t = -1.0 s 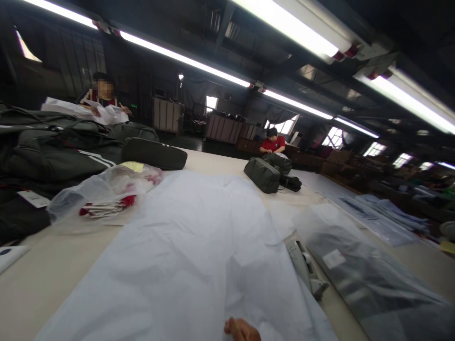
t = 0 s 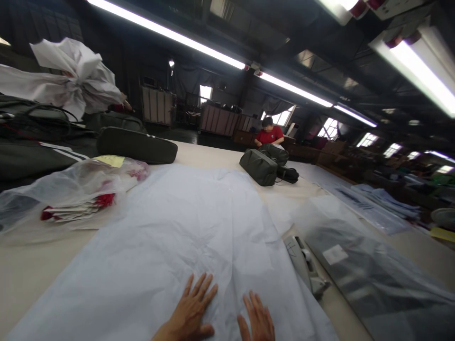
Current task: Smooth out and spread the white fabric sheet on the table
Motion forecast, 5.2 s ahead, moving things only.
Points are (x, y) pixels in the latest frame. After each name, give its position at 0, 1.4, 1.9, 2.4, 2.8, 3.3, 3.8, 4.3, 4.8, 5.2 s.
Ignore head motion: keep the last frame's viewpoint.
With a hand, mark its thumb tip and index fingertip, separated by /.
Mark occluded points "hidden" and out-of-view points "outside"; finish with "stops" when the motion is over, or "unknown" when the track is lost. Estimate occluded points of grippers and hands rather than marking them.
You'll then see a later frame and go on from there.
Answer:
white fabric sheet: (192, 251) (195, 247) (195, 249) (192, 251) (191, 249) (194, 245) (200, 251) (200, 258) (197, 253) (191, 249)
piece of clear tape: hidden hidden hidden hidden hidden hidden hidden (321, 273) (298, 262) (230, 220)
left hand: (206, 336)/(218, 287) (180, 333)/(191, 283) (178, 334)/(191, 283) (208, 304)/(209, 272) (221, 296)/(219, 270) (210, 320)/(220, 276) (207, 319)/(219, 276) (208, 322)/(219, 276) (221, 333)/(220, 276) (216, 307)/(220, 279)

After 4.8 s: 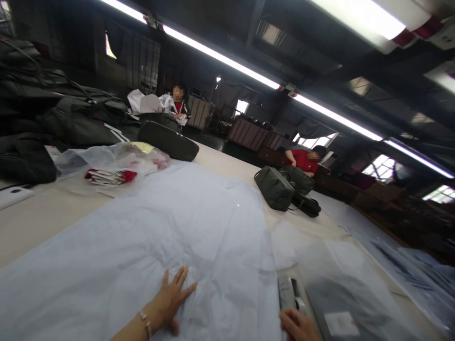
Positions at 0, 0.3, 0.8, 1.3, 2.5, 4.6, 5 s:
white fabric sheet: (181, 251) (178, 246) (176, 246) (175, 248) (139, 304) (156, 316) (159, 319)
piece of clear tape: (282, 309) (223, 231) (218, 242) (222, 237) stops
left hand: outside/(195, 285) (181, 316)/(195, 289) (187, 308)/(196, 291) (177, 336)/(195, 288) (182, 337)/(197, 287) outside outside
right hand: (267, 294)/(271, 306) (220, 234)/(220, 231) (221, 244)/(223, 245) (226, 232)/(231, 235) unknown

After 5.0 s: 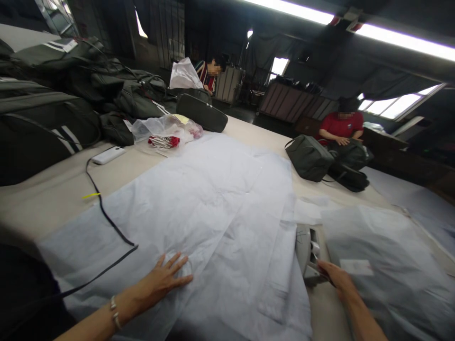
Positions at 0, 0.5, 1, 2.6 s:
piece of clear tape: (315, 260) (327, 277) (299, 270) (222, 264)
left hand: (162, 280)/(192, 278) (161, 280)/(191, 278) (163, 279)/(189, 278) outside/(145, 337)
right hand: (318, 261)/(318, 264) (330, 283)/(334, 285) (297, 275)/(300, 280) (229, 257)/(231, 258)

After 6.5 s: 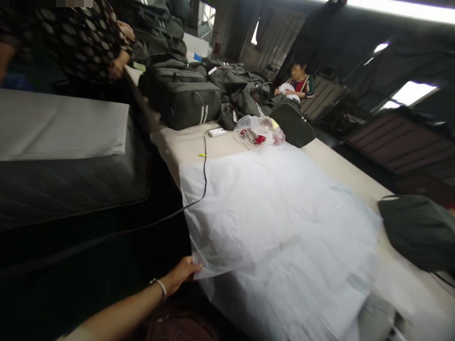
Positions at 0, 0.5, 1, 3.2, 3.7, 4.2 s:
white fabric sheet: (274, 223) (278, 228) (278, 232) (267, 200) (269, 205) (265, 212)
left hand: (205, 264)/(204, 264) (203, 266)/(205, 261) (198, 273)/(198, 267) unknown

